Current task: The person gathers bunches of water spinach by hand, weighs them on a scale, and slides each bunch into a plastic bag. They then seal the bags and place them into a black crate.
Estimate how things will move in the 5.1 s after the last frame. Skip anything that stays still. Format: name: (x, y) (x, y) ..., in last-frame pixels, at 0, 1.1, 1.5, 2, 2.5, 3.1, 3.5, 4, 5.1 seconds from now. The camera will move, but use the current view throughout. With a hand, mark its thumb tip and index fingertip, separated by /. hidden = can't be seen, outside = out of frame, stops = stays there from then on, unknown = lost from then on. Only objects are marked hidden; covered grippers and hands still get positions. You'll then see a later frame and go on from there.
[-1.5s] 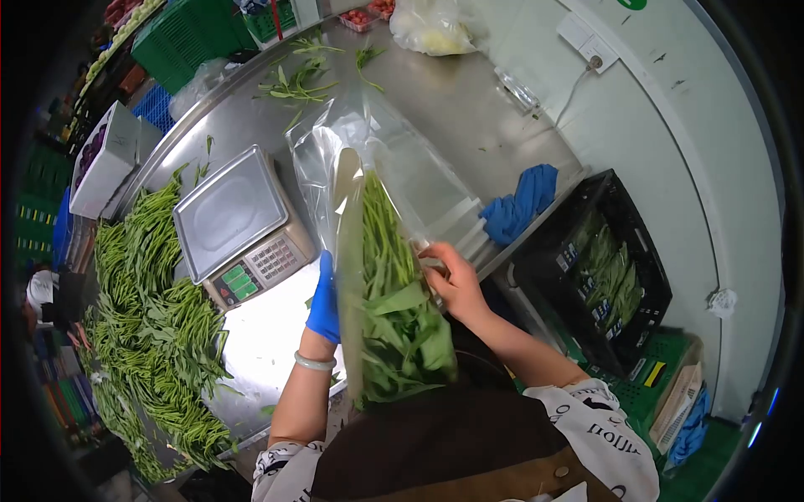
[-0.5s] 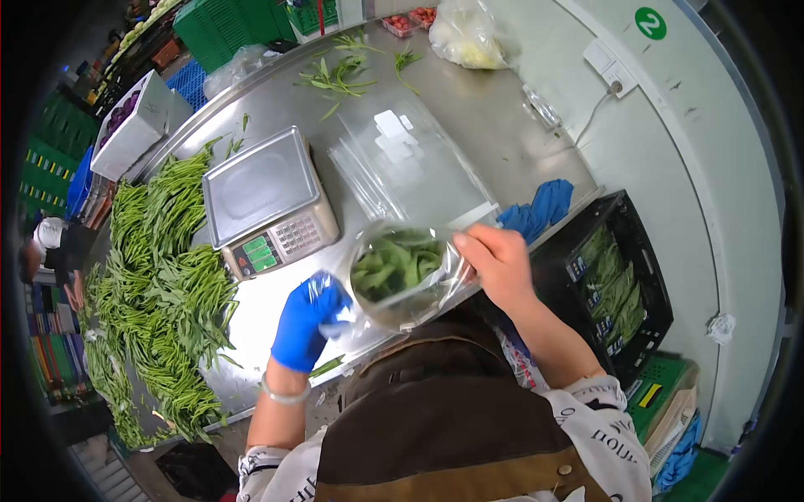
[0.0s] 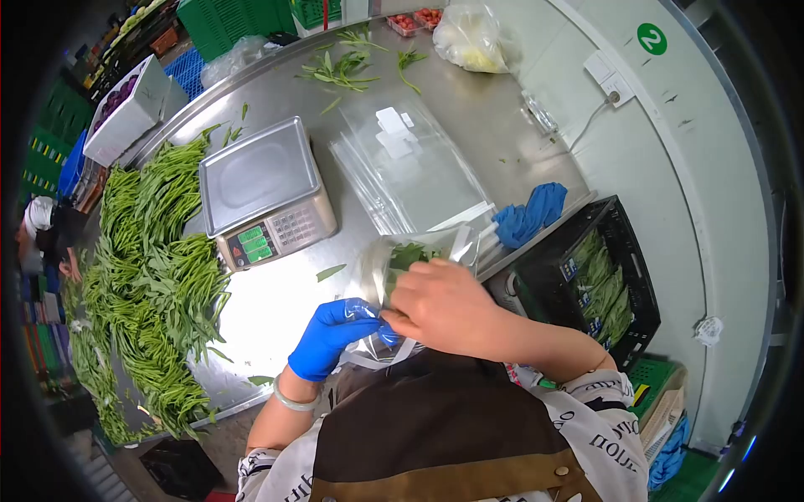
clear plastic bag of water spinach: (404, 266) (372, 404) (412, 328) (412, 341) (413, 338) (409, 337) (405, 327) (394, 314) (609, 278)
translucent tan plastic sheet: (383, 266) (390, 130) stops
left hand: (370, 327)/(378, 322) (313, 363)/(319, 345) (400, 395)/(401, 396) (406, 400)/(406, 398) (395, 398)/(401, 394) (384, 395)/(389, 380) (359, 360)/(367, 369) (360, 352)/(366, 366) (500, 289)/(498, 280)
right hand: (398, 313)/(413, 308) (472, 285)/(472, 275) (471, 351)/(464, 347) (412, 346)/(405, 329) (425, 414)/(427, 412) (464, 358)/(457, 352) (451, 327)/(453, 334) (424, 318)/(413, 310) (626, 262)/(611, 239)

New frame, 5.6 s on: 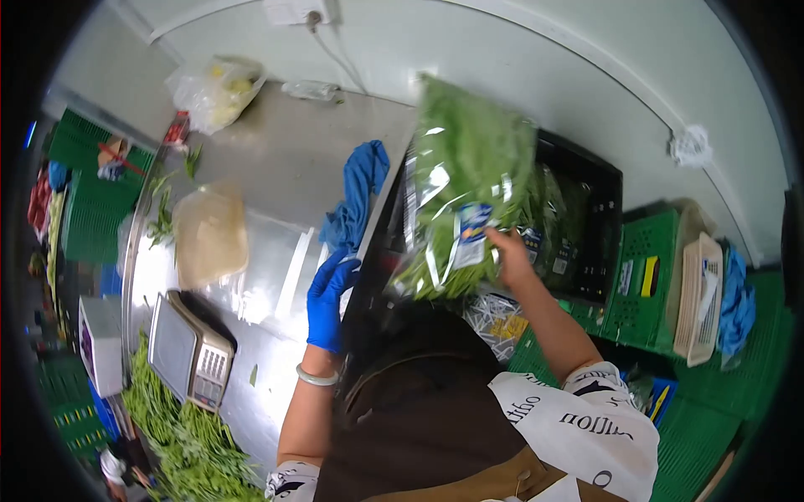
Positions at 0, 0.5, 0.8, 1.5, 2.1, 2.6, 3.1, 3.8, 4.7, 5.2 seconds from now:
clear plastic bag of water spinach: (465, 188) (459, 188) (433, 208) stops
translucent tan plastic sheet: (210, 235) (210, 235) (210, 235) (210, 235) (210, 235) (210, 235) (210, 235) (210, 235) (197, 262) (198, 326)
bunch of water spinach: hidden hidden hidden (213, 437) (222, 450) (224, 445) (223, 446) (145, 353) (172, 345) (167, 343)
left hand: (344, 274)/(345, 255) (308, 396)/(310, 387) (281, 453)/(282, 446) (225, 443)/(225, 437) (224, 453)/(225, 450) (226, 450)/(225, 443) (234, 462)/(230, 455) (150, 393)/(151, 384) (236, 428)/(236, 424) (172, 389)/(160, 384)
right hand: (486, 231)/(486, 220) (466, 207)/(481, 201) (293, 326)/(290, 316) (204, 437)/(193, 438) (206, 446)/(198, 447) (214, 443)/(205, 442) (227, 455)/(219, 453) (160, 387)/(158, 375) (225, 282)/(225, 278) (174, 361)/(175, 349)

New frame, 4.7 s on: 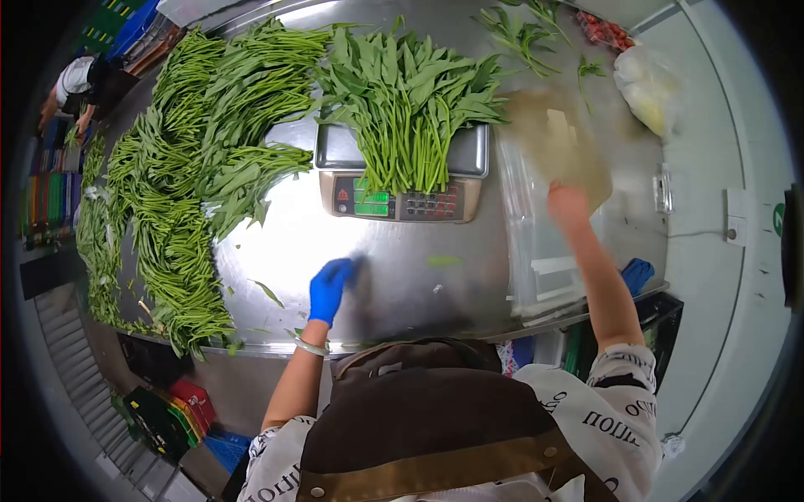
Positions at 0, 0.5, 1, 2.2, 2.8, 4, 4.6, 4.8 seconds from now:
translucent tan plastic sheet: (559, 148) (536, 211) stops
bunch of water spinach: (404, 110) (411, 105) (403, 106) (407, 109) (407, 109) (407, 109) (457, 89) (567, 113)
small bunch of water spinach: hidden hidden (454, 117) (319, 257) (278, 259) (269, 256) stops
left hand: (346, 270)/(346, 262) (399, 174)/(393, 146) (440, 174)/(460, 158) (319, 254)/(336, 239) (301, 290)/(298, 283) (290, 235)/(292, 223) (426, 102)/(417, 106) (537, 164)/(527, 149)
right hand: (553, 196)/(555, 194) (440, 156)/(456, 149) (465, 140)/(474, 144) (359, 290)/(356, 258) (462, 171)/(469, 166) (500, 153)/(500, 148) (453, 128)/(474, 113) (558, 192)/(571, 172)

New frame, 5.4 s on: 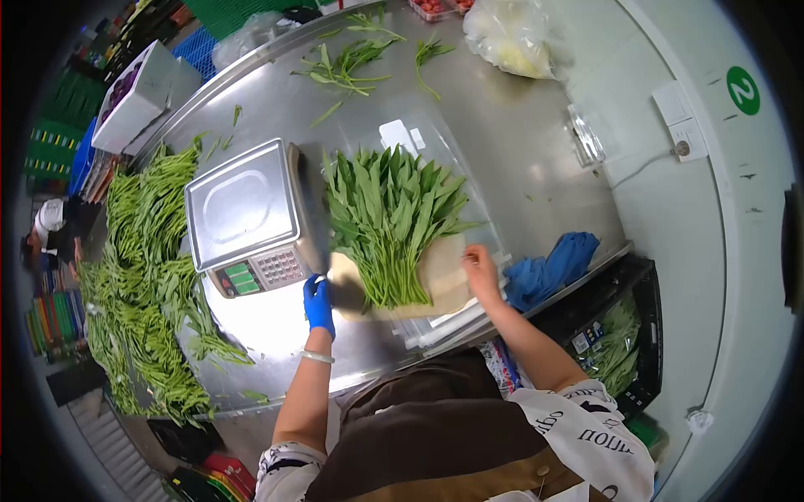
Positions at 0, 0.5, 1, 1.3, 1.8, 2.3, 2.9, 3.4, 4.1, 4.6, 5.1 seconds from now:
translucent tan plastic sheet: (408, 266) (419, 262) (385, 288) (383, 295) (397, 285) (519, 348) (471, 358) (448, 300) (351, 343) (353, 376) (378, 393)
bunch of water spinach: (392, 223) (389, 220) (420, 272) (421, 278) (450, 274) (519, 361) (476, 377) (446, 331) (378, 363) (343, 370) (366, 371)
clear plastic bag with label: (433, 188) (433, 188) (433, 188) (433, 188) (433, 188) (416, 231) (442, 251) (402, 272) (346, 354) (331, 413) (336, 428)
left hand: (326, 279)/(320, 271) (353, 268)/(353, 260) (351, 317)/(355, 289) (368, 334)/(357, 297) (360, 334)/(360, 318) (444, 257)/(442, 252) (461, 304)/(466, 298) (433, 318)/(413, 284) (326, 369)/(350, 373) (268, 411)/(306, 429) (318, 434)/(353, 445)
right hand: (460, 259)/(465, 250) (459, 237)/(455, 235) (382, 323)/(384, 318) (385, 334)/(385, 327) (396, 308)/(378, 273) (534, 361)/(530, 334) (482, 324)/(464, 330) (460, 292)/(445, 290) (420, 387)/(415, 375) (413, 406)/(420, 411) (335, 456)/(349, 456)

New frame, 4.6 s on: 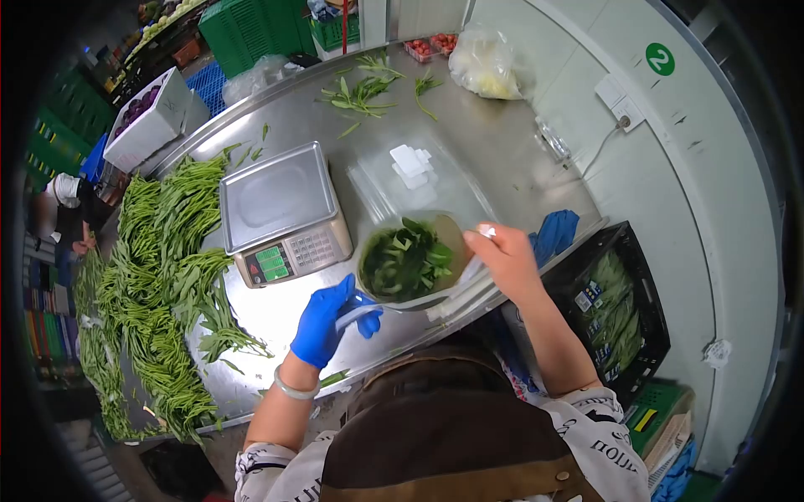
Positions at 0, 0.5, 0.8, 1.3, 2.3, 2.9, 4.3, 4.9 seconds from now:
translucent tan plastic sheet: (415, 261) (442, 253) (453, 236) (497, 134) (401, 152) stops
bunch of water spinach: (404, 261) (412, 300) (377, 329) (298, 407) (455, 363) (445, 357) (440, 340) (459, 327)
clear plastic bag with label: (408, 266) (412, 283) (400, 286) (379, 327) (447, 356) (443, 356) (433, 339) (445, 330)
left hand: (342, 285)/(373, 316) (389, 308)/(416, 337) (374, 299)/(411, 331) (356, 321)/(395, 354) (422, 407)/(429, 400) (419, 414)/(426, 409) (386, 371)/(393, 378) (368, 335)/(377, 335)
right hand: (475, 241)/(479, 256) (408, 326)/(423, 318) (423, 336)/(433, 332) (540, 248)/(536, 233) (485, 381)/(480, 375) (483, 416)/(485, 411) (443, 342)/(434, 338) (461, 350)/(451, 340)

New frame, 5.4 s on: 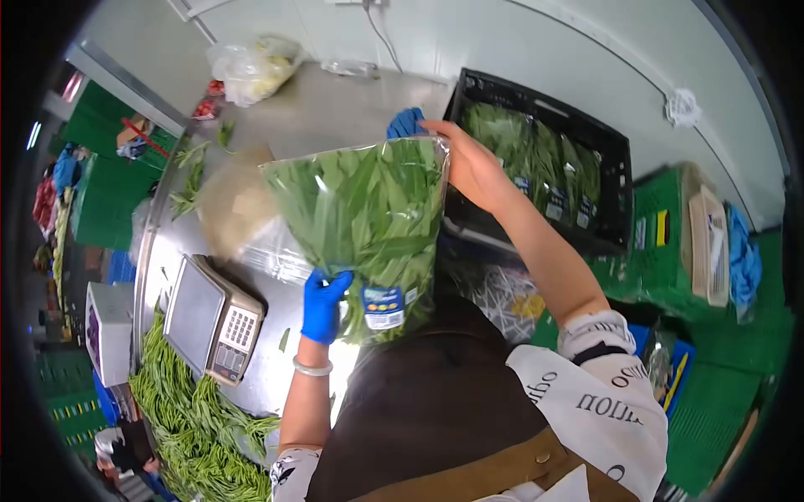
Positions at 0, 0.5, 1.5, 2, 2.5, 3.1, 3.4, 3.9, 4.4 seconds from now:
bunch of water spinach: (367, 236) (531, 129) (495, 148) (348, 290) hidden hidden hidden hidden hidden
clear plastic bag with label: (367, 236) (531, 129) (495, 148) (348, 290) hidden hidden hidden hidden hidden
small bunch of water spinach: (254, 429) (254, 429) (254, 429) (246, 431) (225, 481) (245, 450) (223, 450) (217, 448) (202, 422)
handful of water spinach: hidden hidden (209, 411) (209, 411) (209, 411) (211, 417) (194, 440) (211, 444) (195, 419)
left hand: (346, 283)/(342, 271) (425, 184)/(417, 167) (348, 387)/(350, 378) (262, 426)/(266, 425) (225, 465)/(224, 460) (236, 425)/(236, 420) (234, 425)/(230, 421) (223, 436)/(223, 428) (198, 399)/(198, 399)
right hand: (436, 155)/(412, 147) (521, 186)/(515, 171) (504, 162)/(518, 140) (331, 373)/(317, 369) (259, 425)/(254, 424) (220, 397)/(209, 389) (210, 435)/(204, 429) (228, 438)/(221, 431) (157, 356)/(154, 350)

